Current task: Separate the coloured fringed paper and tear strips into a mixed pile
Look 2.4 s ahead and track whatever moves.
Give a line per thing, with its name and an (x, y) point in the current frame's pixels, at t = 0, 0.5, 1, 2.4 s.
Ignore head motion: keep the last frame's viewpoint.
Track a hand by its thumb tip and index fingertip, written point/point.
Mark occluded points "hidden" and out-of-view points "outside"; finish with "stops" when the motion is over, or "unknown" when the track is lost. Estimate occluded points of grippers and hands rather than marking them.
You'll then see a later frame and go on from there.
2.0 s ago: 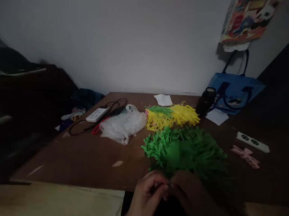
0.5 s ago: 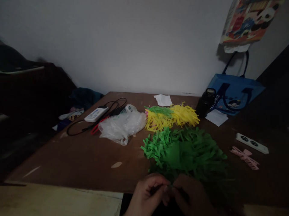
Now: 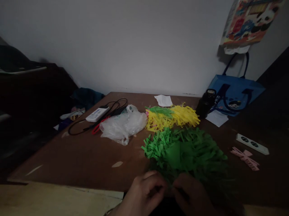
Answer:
green fringed paper stack: (184, 154) (184, 154) (184, 154) (190, 150)
left hand: (159, 187)/(165, 192) (157, 190)/(164, 195) (157, 193)/(161, 197) (178, 162)/(183, 152)
right hand: (176, 188)/(175, 193) (177, 189)/(174, 193) (174, 193)/(170, 191) (195, 173)/(188, 165)

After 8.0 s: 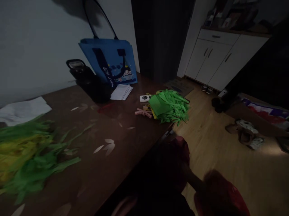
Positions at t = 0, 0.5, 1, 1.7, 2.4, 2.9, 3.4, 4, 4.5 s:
red fringed paper stack: hidden hidden (180, 154) (173, 169) outside outside hidden hidden outside

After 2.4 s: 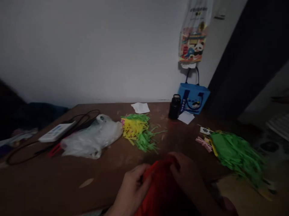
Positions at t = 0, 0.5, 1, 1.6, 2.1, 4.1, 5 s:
red fringed paper stack: (160, 189) (152, 182) (140, 188) (131, 177) (143, 172) (140, 182) (140, 188)
left hand: (152, 174)/(156, 174) (136, 188)/(142, 183) (124, 195)/(129, 183) (122, 164)/(134, 162) unknown
right hand: (175, 163)/(168, 155) (161, 156)/(155, 148) (156, 165)/(146, 167) (137, 170)/(132, 157) (141, 187)/(143, 158) (147, 174)/(141, 171) (153, 177)/(151, 178)

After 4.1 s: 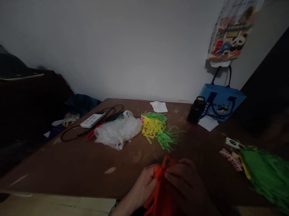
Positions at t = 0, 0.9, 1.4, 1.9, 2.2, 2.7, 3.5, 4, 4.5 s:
red fringed paper stack: (162, 187) (162, 194) (166, 188) (170, 193) (181, 193) (175, 182) (172, 182) stops
left hand: (164, 175)/(164, 183) (160, 198)/(166, 174) (163, 194)/(169, 192) (156, 203)/(161, 205) (183, 171)/(179, 172) (182, 154)/(178, 156) (178, 154)/(177, 153) (177, 151)/(177, 151) (179, 150)/(179, 151)
right hand: (172, 183)/(165, 178) (175, 186)/(173, 187) (176, 198)/(175, 193) (182, 208)/(179, 200) (200, 169)/(198, 162) (196, 184)/(192, 179) (187, 185)/(184, 188) (192, 169)/(190, 169) (196, 174)/(188, 176)

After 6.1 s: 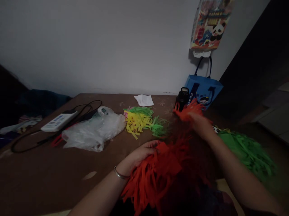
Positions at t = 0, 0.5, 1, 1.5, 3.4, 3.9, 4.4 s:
red fringed paper stack: (154, 174) (152, 169) (157, 166) (156, 166) (158, 165) (158, 167) (155, 168)
left hand: (162, 154)/(164, 144) (161, 147)/(162, 137) (160, 142)/(159, 136) (159, 143)/(159, 137) (154, 144)/(156, 137) (154, 145)/(157, 138) (155, 146)/(158, 139)

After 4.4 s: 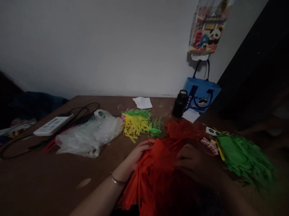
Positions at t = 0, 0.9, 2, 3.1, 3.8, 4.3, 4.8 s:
red fringed paper stack: (154, 175) (152, 175) (152, 176) (151, 174) (157, 176) (185, 129) (223, 139)
red fringed paper sheet: hidden hidden hidden hidden (241, 122) (237, 160) (233, 203)
left hand: (154, 151)/(156, 143) (155, 152)/(156, 145) (157, 149)/(159, 145) (158, 183)/(160, 183) (154, 174)/(158, 173) (198, 117)/(191, 111) (237, 213)/(246, 187)
right hand: (176, 166)/(173, 169) (172, 171)/(172, 175) (177, 169)/(176, 170) (168, 161)/(164, 153) (271, 126)/(271, 113) unknown

